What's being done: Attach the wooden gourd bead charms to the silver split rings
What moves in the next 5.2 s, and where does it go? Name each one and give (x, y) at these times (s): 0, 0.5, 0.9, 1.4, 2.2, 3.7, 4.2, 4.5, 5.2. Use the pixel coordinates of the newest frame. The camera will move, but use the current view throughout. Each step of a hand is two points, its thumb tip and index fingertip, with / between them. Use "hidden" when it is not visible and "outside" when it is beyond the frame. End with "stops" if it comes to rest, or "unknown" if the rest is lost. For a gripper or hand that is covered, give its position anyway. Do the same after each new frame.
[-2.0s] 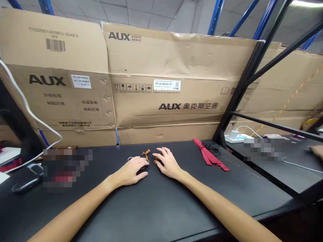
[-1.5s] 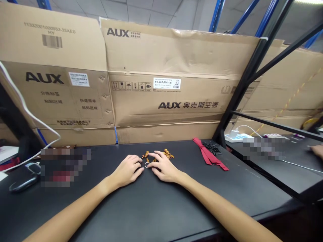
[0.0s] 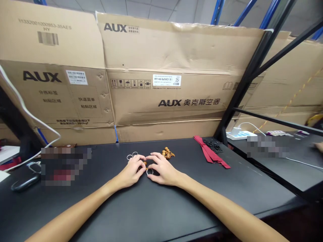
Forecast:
silver split ring: (150, 172) (150, 171) (150, 171) (151, 171) (150, 170) hidden hidden hidden (147, 166)
wooden gourd bead charm: (146, 164) (147, 168) (147, 169) (147, 169) (147, 170) (147, 168) (146, 168) (148, 170) (148, 176)
right hand: (149, 176)/(149, 172) (149, 177)/(148, 169) (149, 177)/(149, 172) (149, 176)/(148, 171) (148, 177)/(150, 171) (150, 175)/(149, 168) (150, 173)/(149, 174) (151, 170)/(150, 171) (148, 184)/(143, 176)

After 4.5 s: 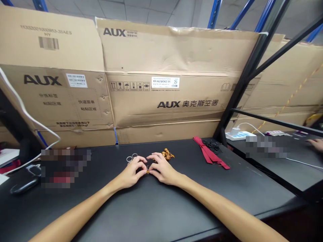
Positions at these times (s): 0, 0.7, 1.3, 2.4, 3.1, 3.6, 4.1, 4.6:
silver split ring: hidden (147, 168) (136, 165) hidden (128, 158) stops
wooden gourd bead charm: (147, 171) (147, 178) (159, 159) hidden hidden hidden hidden (168, 153)
left hand: (146, 169)/(146, 174) (144, 166)/(147, 169) (140, 168)/(139, 164) (136, 164)/(139, 156) (147, 183)/(152, 168) (145, 174)/(148, 162) (144, 174)/(145, 160) (145, 176)/(146, 162)
right hand: (151, 172)/(150, 173) (148, 185)/(143, 177) (158, 164)/(155, 153) (159, 158)/(154, 155) (158, 160)/(155, 153) (161, 154)/(156, 148) (154, 171)/(151, 157) unknown

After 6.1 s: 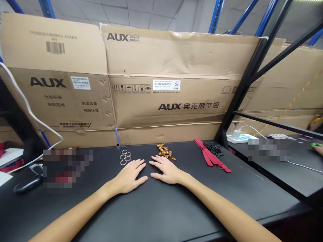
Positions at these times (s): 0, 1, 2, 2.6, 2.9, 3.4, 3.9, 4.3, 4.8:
silver split ring: (128, 159) hidden (128, 159) (144, 165) (145, 170) (144, 170) (146, 168) (146, 168) (148, 170)
wooden gourd bead charm: (169, 155) (166, 154) (167, 156) (162, 163) (160, 167) (156, 170) (153, 170) stops
right hand: (152, 176)/(149, 162) (175, 156)/(168, 154) (171, 158)/(166, 157) (163, 164)/(160, 165) (158, 168)/(158, 170) (156, 169)/(156, 171) stops

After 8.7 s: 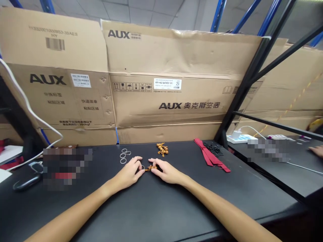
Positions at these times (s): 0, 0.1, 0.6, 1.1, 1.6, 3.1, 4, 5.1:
silver split ring: (143, 168) (142, 167) (144, 168) (144, 170) (145, 172) (143, 148) stops
wooden gourd bead charm: (151, 167) (151, 167) (151, 166) (152, 165) (151, 166) (152, 149) stops
silver split ring: (123, 161) (123, 161) (123, 161) (123, 161) (123, 161) (123, 161) (123, 161) (130, 161)
left hand: (143, 170)/(141, 172) (143, 169)/(141, 172) (144, 171)/(141, 173) (145, 171)/(144, 176) (146, 175)/(143, 176) (144, 169)/(143, 160) (147, 175)/(148, 164) (145, 172)/(144, 164)
right hand: (153, 170)/(154, 171) (152, 170)/(154, 172) (153, 166)/(155, 169) (155, 163)/(157, 165) (153, 167)/(155, 169) (153, 168)/(152, 160) (152, 175)/(149, 162) (154, 170)/(150, 161)

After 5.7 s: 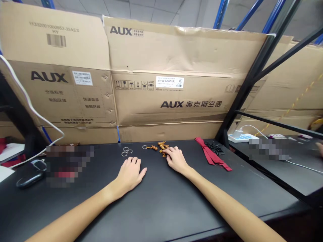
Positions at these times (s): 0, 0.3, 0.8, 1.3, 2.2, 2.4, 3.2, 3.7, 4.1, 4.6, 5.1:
silver split ring: (140, 160) (144, 161) (144, 166) (145, 166) (151, 168) (150, 168) (151, 169) (151, 169) (152, 168) (147, 168) (146, 166)
wooden gourd bead charm: (165, 153) (161, 159) (160, 162) (158, 164) (159, 167) (159, 167) (158, 167) (153, 171) (153, 170) (153, 167) (153, 165)
left hand: (145, 168)/(142, 163) (147, 169)/(147, 167) (145, 168)/(147, 169) (144, 167)/(146, 172) (150, 169)/(150, 174) (150, 169)/(150, 174) (150, 169)/(149, 175) (150, 170)/(149, 176) (150, 171)/(150, 176) (148, 172)/(143, 173) (144, 167)/(144, 170)
right hand: (168, 156)/(163, 152) (162, 159)/(160, 159) (162, 163)/(159, 163) (159, 163)/(158, 164) (154, 169)/(154, 170) (154, 169)/(154, 170) (154, 169)/(154, 170) (153, 168)/(153, 171) (154, 167)/(155, 169) (156, 171)/(156, 168) (155, 167)/(155, 166)

